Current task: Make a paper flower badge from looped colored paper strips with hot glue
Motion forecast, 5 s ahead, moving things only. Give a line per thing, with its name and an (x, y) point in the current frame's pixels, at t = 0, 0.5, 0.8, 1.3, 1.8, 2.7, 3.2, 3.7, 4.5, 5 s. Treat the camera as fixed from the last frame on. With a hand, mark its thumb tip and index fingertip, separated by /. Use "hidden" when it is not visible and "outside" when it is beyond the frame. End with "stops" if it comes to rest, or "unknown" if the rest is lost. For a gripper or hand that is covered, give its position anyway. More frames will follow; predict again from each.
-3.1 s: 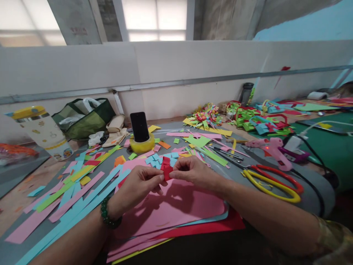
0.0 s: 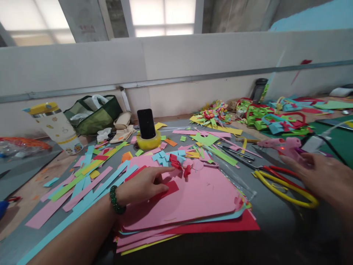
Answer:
pink hot glue gun: hidden hidden (279, 152) (188, 173) (190, 175) (192, 178) (247, 165) (292, 153) (288, 150) (288, 150)
short red paper strip: (165, 191) (161, 194) (160, 192) (159, 192) (159, 193) (159, 192) (159, 175) (164, 172) (176, 167) (176, 170)
left hand: (167, 186)/(176, 170) (163, 189)/(156, 186) (164, 189)/(157, 185) (163, 191)/(158, 184) (163, 190)/(158, 183) (164, 190)/(158, 184) (162, 169)/(157, 175) (166, 167)/(158, 172) (176, 170)/(175, 176) (175, 177)/(174, 182)

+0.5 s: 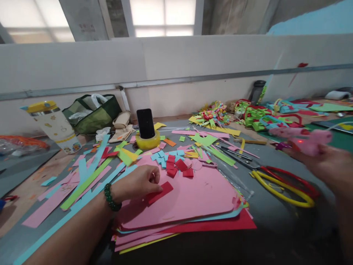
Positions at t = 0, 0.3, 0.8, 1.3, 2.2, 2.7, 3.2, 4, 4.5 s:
pink hot glue gun: hidden (275, 151) (187, 172) (189, 175) (190, 178) (244, 164) (288, 154) (284, 150) (284, 150)
short red paper strip: (159, 193) (159, 192) (157, 191) (158, 192) (158, 191) (158, 174) (163, 172) (175, 166) (175, 169)
left hand: (162, 189)/(155, 185) (163, 189)/(156, 184) (162, 190)/(157, 183) (162, 190)/(156, 182) (163, 189)/(157, 183) (161, 169)/(155, 175) (165, 167)/(157, 172) (174, 170)/(174, 175) (174, 176)/(173, 182)

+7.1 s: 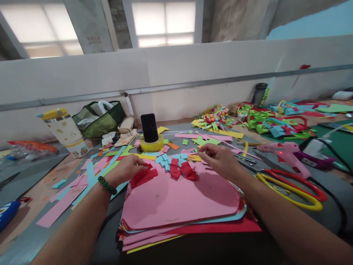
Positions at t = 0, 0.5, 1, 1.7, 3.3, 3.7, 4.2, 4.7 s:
short red paper strip: (147, 177) (147, 177) (175, 182) (170, 183) (172, 179) (171, 180) (171, 186) (163, 193)
left hand: (151, 169)/(145, 175) (146, 159)/(144, 166) (171, 191)/(167, 190) (167, 189)/(172, 180) (165, 190)/(184, 178) (164, 189)/(183, 179) (171, 192)/(170, 181) (170, 199)/(161, 188)
right hand: (198, 152)/(199, 156) (212, 153)/(211, 155) (281, 156)/(286, 167) (256, 172)/(256, 175) (219, 166)/(222, 173) unknown

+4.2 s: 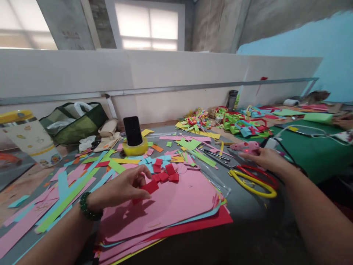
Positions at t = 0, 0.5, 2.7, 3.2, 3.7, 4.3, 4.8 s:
short red paper strip: (147, 190) (144, 197) (142, 172) (154, 178) (157, 172) (158, 174) (158, 181)
left hand: (153, 195)/(152, 183) (152, 202)/(144, 192) (143, 168)/(139, 167) (153, 172)/(148, 176) (157, 172)/(154, 175) (162, 178)/(158, 181) (159, 180)/(157, 181)

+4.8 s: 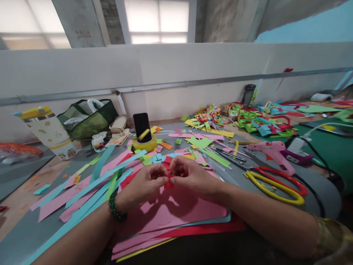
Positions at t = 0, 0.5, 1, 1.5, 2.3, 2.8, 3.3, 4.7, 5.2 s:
short red paper strip: (169, 180) (169, 173) (179, 170) (174, 173) (174, 175) (176, 172) (177, 175) (174, 185) (166, 187)
bunch of long blue, pink and green paper strips: (91, 188) (91, 188) (91, 188) (91, 188) (82, 183) hidden hidden (93, 175) (96, 169)
left hand: (170, 179)/(168, 180) (166, 173)/(164, 173) (168, 176)/(167, 171) (132, 144)/(135, 145) (100, 142)/(106, 143) unknown
right hand: (171, 180)/(172, 172) (168, 175)/(170, 171) (166, 173)/(168, 169) (169, 171)/(167, 163) (171, 170)/(169, 168) (170, 167)/(171, 169) (175, 164)/(173, 166) (177, 173)/(174, 176) (181, 178)/(177, 178)

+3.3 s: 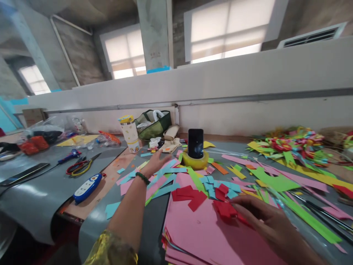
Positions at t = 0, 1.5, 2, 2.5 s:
short red paper strip: (226, 211) (222, 220) (214, 219) (218, 220)
bunch of long blue, pink and green paper strips: hidden (150, 176) (153, 173) (156, 169)
right hand: (235, 206)/(230, 205) (236, 217)/(231, 218) (245, 230)/(237, 225) (322, 178)/(332, 177)

